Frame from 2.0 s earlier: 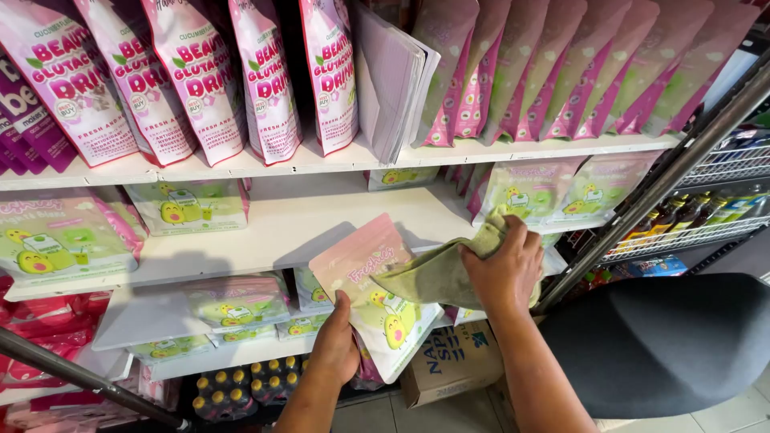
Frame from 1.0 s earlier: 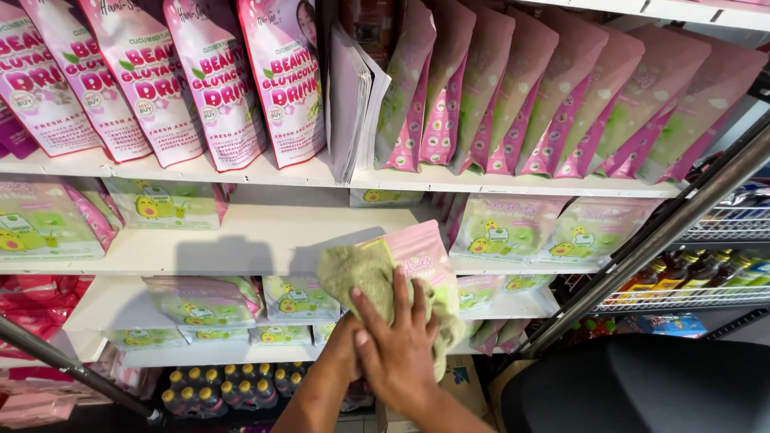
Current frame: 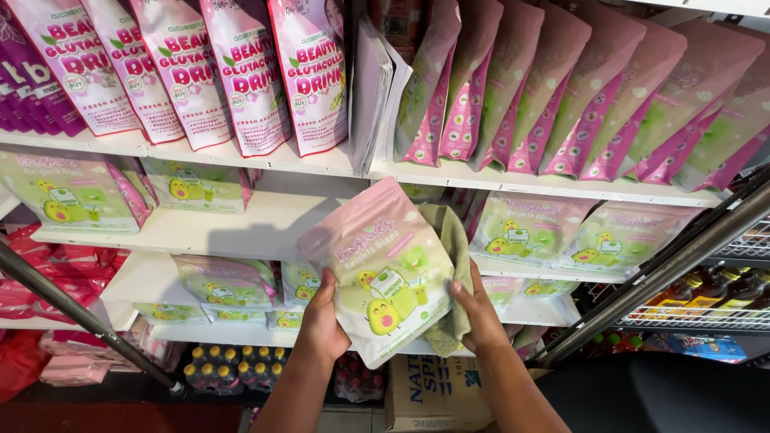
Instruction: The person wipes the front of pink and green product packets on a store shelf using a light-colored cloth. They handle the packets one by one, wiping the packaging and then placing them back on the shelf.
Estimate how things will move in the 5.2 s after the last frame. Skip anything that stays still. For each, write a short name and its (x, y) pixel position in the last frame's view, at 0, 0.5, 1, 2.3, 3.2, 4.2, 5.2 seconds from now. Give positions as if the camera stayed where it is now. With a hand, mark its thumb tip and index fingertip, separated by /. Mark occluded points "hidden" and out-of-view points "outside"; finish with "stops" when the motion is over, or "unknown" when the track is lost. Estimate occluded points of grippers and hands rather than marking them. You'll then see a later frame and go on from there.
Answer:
light green cloth: (452, 259) (358, 305) (428, 266) (411, 268) (400, 269) (397, 255) (432, 264)
pink and green avocado packet: (383, 272) (329, 249) (363, 275) (371, 285) (374, 283) (366, 303) (370, 278)
left hand: (327, 269)/(357, 257) (356, 269)/(355, 271) (335, 290)/(360, 279) (338, 285)/(375, 285) (372, 285)/(378, 259) (348, 282)/(379, 284) (367, 288)/(379, 266)
right hand: (449, 281)/(461, 255) (371, 354)/(369, 309) (437, 299)/(442, 254) (407, 290)/(414, 285) (387, 317)/(385, 281) (381, 285)/(406, 245) (421, 301)/(443, 265)

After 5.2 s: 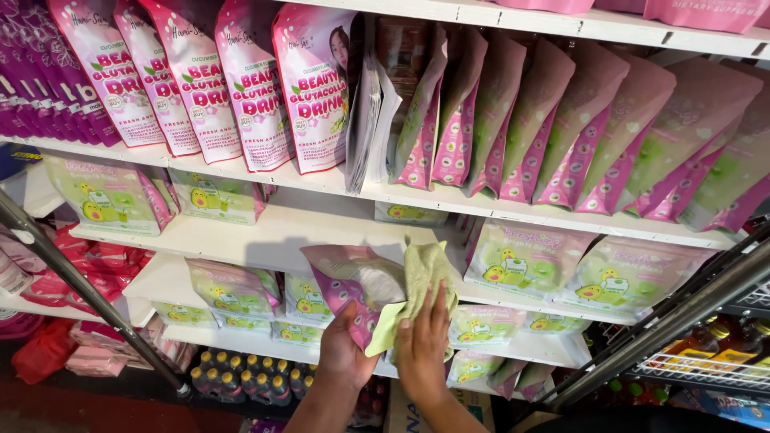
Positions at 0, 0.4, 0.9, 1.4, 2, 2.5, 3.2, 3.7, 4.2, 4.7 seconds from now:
light green cloth: (423, 283) (420, 283) (493, 363) (449, 245) (416, 272) (434, 250) (434, 250) (434, 250) (434, 250) (418, 246)
pink and green avocado packet: (359, 291) (387, 310) (426, 310) (384, 286) (327, 276) (312, 243) (229, 212) (204, 207) (197, 202) (197, 202)
left hand: (353, 300)/(369, 280) (394, 318)/(382, 298) (401, 326)/(356, 284) (373, 313)/(363, 291) (306, 299)/(306, 280) (288, 260)/(291, 240) (219, 237)/(200, 223) (215, 253)/(196, 216) (268, 245)/(253, 216) (373, 223)/(358, 202)
right hand: (404, 318)/(428, 283) (443, 297)/(436, 265) (457, 303)/(449, 284) (434, 283)/(445, 257) (427, 253)/(437, 234) (354, 274)/(380, 243) (241, 251)/(282, 221) (217, 238)/(258, 204) (293, 234)/(323, 200) (405, 254)/(432, 233)

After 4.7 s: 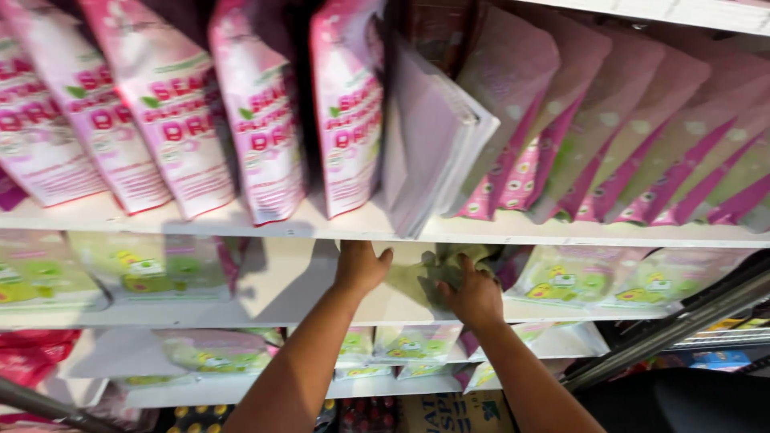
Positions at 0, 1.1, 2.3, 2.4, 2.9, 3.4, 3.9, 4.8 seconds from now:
light green cloth: (448, 271) (427, 282) (316, 245) (337, 247) (425, 267) (505, 318) (568, 364) (592, 384)
pink and green avocado packet: hidden (406, 259) (226, 334) (230, 341) (273, 343) (403, 322) (478, 273) (481, 287)
pink and green avocado packet: hidden hidden hidden hidden hidden (324, 298) (473, 262) (463, 266)
left hand: (390, 251)/(366, 226) (383, 247)/(372, 231) (159, 340)/(157, 319) (164, 344)/(163, 322) (231, 357)/(223, 332) (349, 327)/(346, 313) (464, 260)/(443, 241) (486, 310)/(461, 291)
right hand: (439, 286)/(463, 254) (447, 295)/(466, 254) (312, 247)/(325, 224) (348, 245)/(361, 230) (419, 291)/(427, 261) (530, 333)/(518, 313) (603, 375)/(583, 349) (651, 387)/(606, 330)

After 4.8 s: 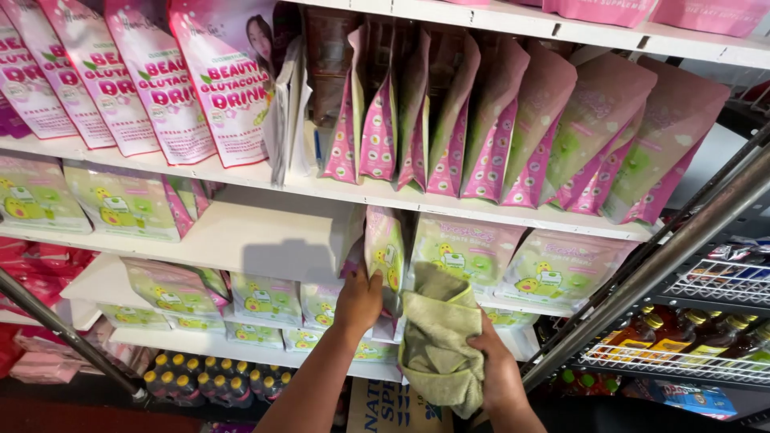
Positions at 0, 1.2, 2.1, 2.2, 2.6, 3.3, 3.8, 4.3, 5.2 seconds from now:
light green cloth: (440, 339) (284, 279) (377, 324) (375, 325) (311, 319) (314, 321) (313, 305) (321, 294) (328, 357)
pink and green avocado packet: (385, 259) (308, 359) (288, 307) (296, 304) (276, 287) (283, 310) (274, 303) (274, 296) (327, 289)
left hand: (378, 273)/(366, 258) (272, 325)/(297, 314) (236, 299)/(276, 287) (243, 298)/(272, 285) (280, 308)/(298, 303) (247, 317)/(284, 307) (247, 325)/(283, 312) (250, 350)/(271, 309) (315, 336)/(324, 313)
right hand: (471, 339)/(462, 297) (270, 324)/(279, 274) (389, 304)/(382, 296) (394, 305)/(379, 293) (330, 333)/(337, 311) (291, 328)/(312, 291) (297, 298)/(305, 280) (305, 293)/(318, 269) (330, 371)/(348, 329)

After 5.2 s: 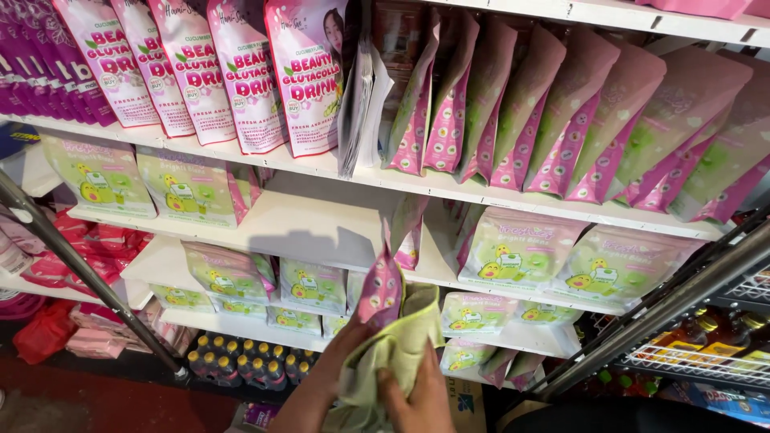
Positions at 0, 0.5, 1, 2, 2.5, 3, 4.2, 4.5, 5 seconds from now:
light green cloth: (391, 355) (463, 332) (572, 286) (378, 291) (362, 233) (398, 246) (391, 247) (391, 247) (386, 251)
pink and green avocado packet: (383, 289) (423, 293) (480, 324) (336, 293) (282, 235) (323, 221) hidden hidden hidden
left hand: (374, 334)/(379, 312) (455, 360)/(434, 311) (441, 352)/(418, 305) (315, 316)/(314, 282) (262, 251)/(257, 232) (294, 225)/(274, 202) (330, 206)/(328, 191) (327, 208)/(327, 197) (353, 224)/(346, 206)
right hand: (395, 368)/(408, 329) (442, 325)/(472, 268) (569, 249)/(546, 230) (386, 312)/(394, 261) (348, 243)/(374, 201) (352, 229)/(361, 197) (328, 210)/(342, 205) (324, 215)/(336, 199) (336, 249)/(365, 227)

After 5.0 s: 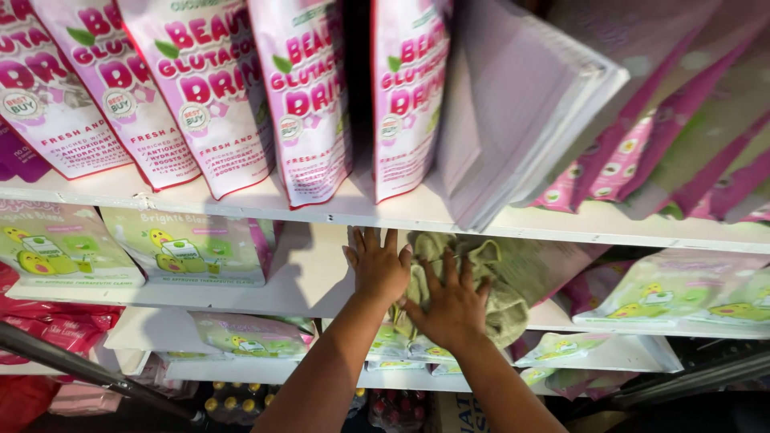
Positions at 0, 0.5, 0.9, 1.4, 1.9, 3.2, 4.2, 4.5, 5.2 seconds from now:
light green cloth: (469, 289) (503, 334) (639, 413) (702, 399) (723, 388) outside (683, 401) (680, 393) (501, 419)
pink and green avocado packet: (547, 265) (547, 265) (547, 265) (547, 265) (547, 265) (547, 265) (522, 254) (519, 289) (483, 279)
left hand: (408, 249)/(393, 223) (503, 342)/(477, 278) (585, 313)/(581, 307) (592, 350)/(655, 375) (675, 397)/(630, 340) outside/(736, 343) (534, 260)/(496, 217) (496, 284)/(492, 252) (453, 360)/(475, 334)
right hand: (402, 297)/(431, 256) (534, 318)/(537, 304) (674, 419)/(635, 349) outside/(721, 312) outside (751, 390)/(729, 332) outside (730, 373)/(687, 352) outside/(484, 373)

